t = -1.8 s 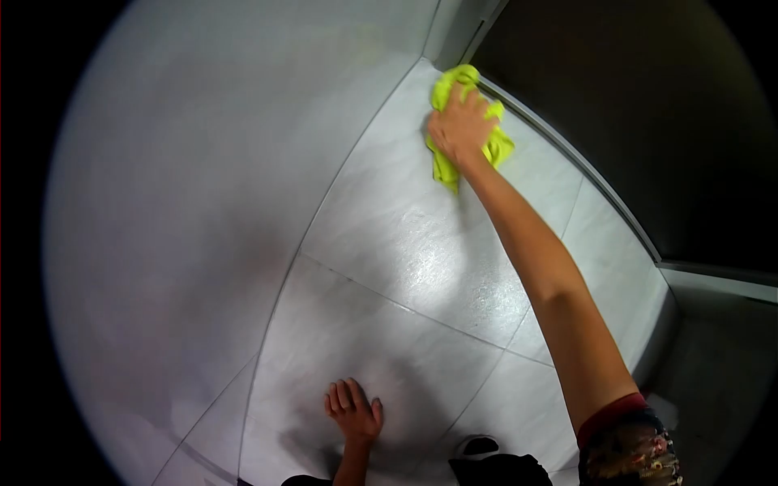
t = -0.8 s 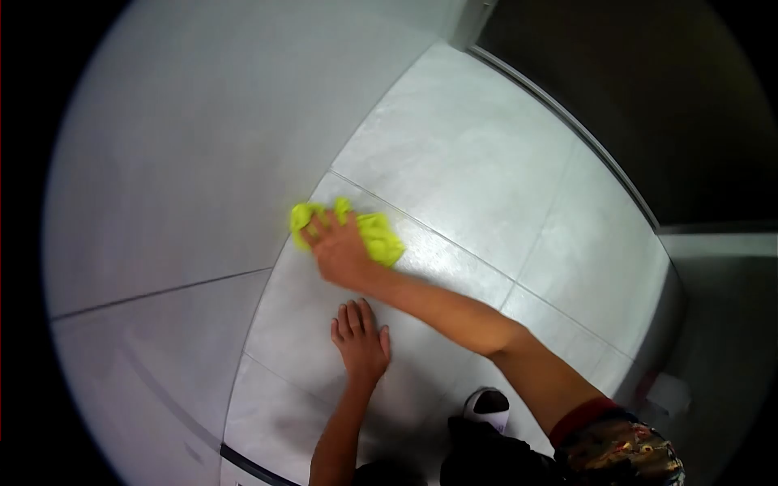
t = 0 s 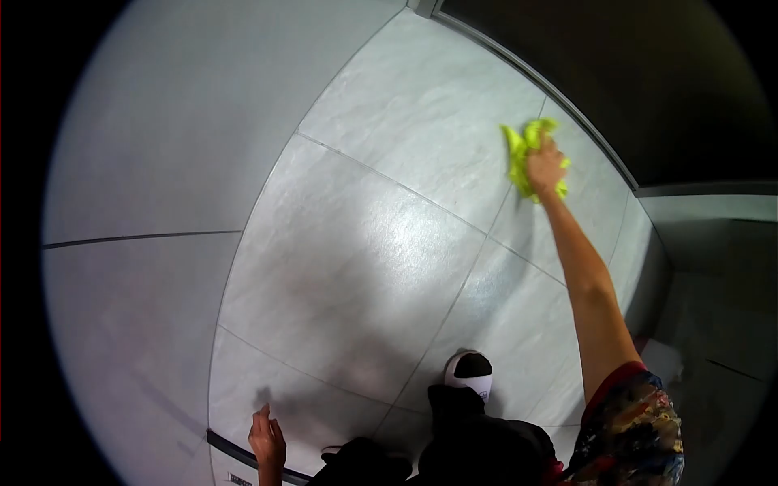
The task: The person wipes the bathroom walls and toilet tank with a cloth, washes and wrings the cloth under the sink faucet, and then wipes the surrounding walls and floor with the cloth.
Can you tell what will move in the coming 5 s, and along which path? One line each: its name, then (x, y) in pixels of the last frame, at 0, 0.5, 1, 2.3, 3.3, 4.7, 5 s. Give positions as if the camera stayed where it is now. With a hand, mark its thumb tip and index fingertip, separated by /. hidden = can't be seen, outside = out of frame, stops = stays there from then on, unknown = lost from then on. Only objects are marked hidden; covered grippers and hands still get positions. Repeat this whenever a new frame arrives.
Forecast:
yellow-green cloth: (532, 159) (303, 248) (311, 162) (395, 170) (301, 289) (332, 344) (356, 327)
left hand: (271, 422)/(267, 407) (259, 412)/(257, 402) (271, 436)/(269, 428) (265, 429)/(265, 422) (257, 420)/(259, 413) (271, 416)/(269, 407) (292, 385)/(264, 371)
right hand: (527, 150)/(541, 130) (286, 275)/(274, 230) (305, 165)/(303, 126) (396, 165)/(392, 124) (299, 316)/(270, 294) (326, 354)/(302, 324) (354, 333)/(330, 309)

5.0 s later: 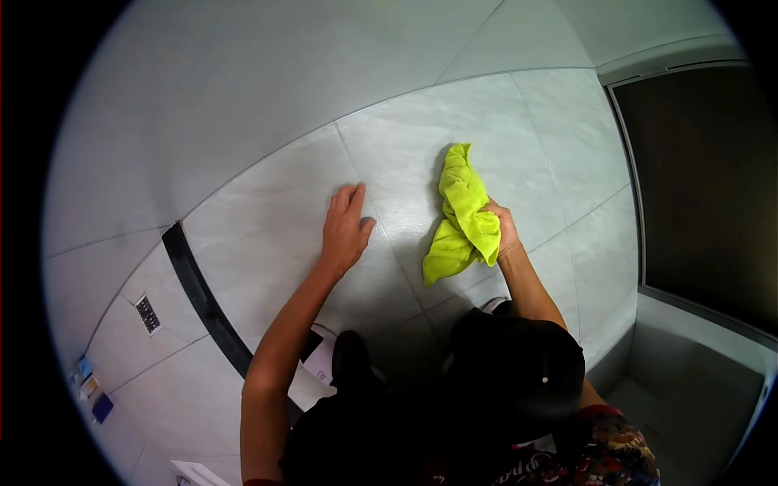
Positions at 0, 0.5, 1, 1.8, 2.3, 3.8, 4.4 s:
yellow-green cloth: (463, 216) (464, 216) (468, 218) (506, 209) (492, 207) (220, 224) (202, 253)
left hand: (374, 222)/(363, 188) (427, 204)/(426, 189) (354, 187)/(355, 190) (213, 260)/(217, 254) (194, 264)/(196, 261) (187, 361)/(190, 359) (194, 361)/(196, 357)
right hand: (482, 211)/(464, 186) (482, 207)/(465, 187) (489, 202)/(479, 204) (562, 207)/(563, 193) (471, 209)/(501, 175) (215, 253)/(189, 248) (200, 277)/(183, 285)

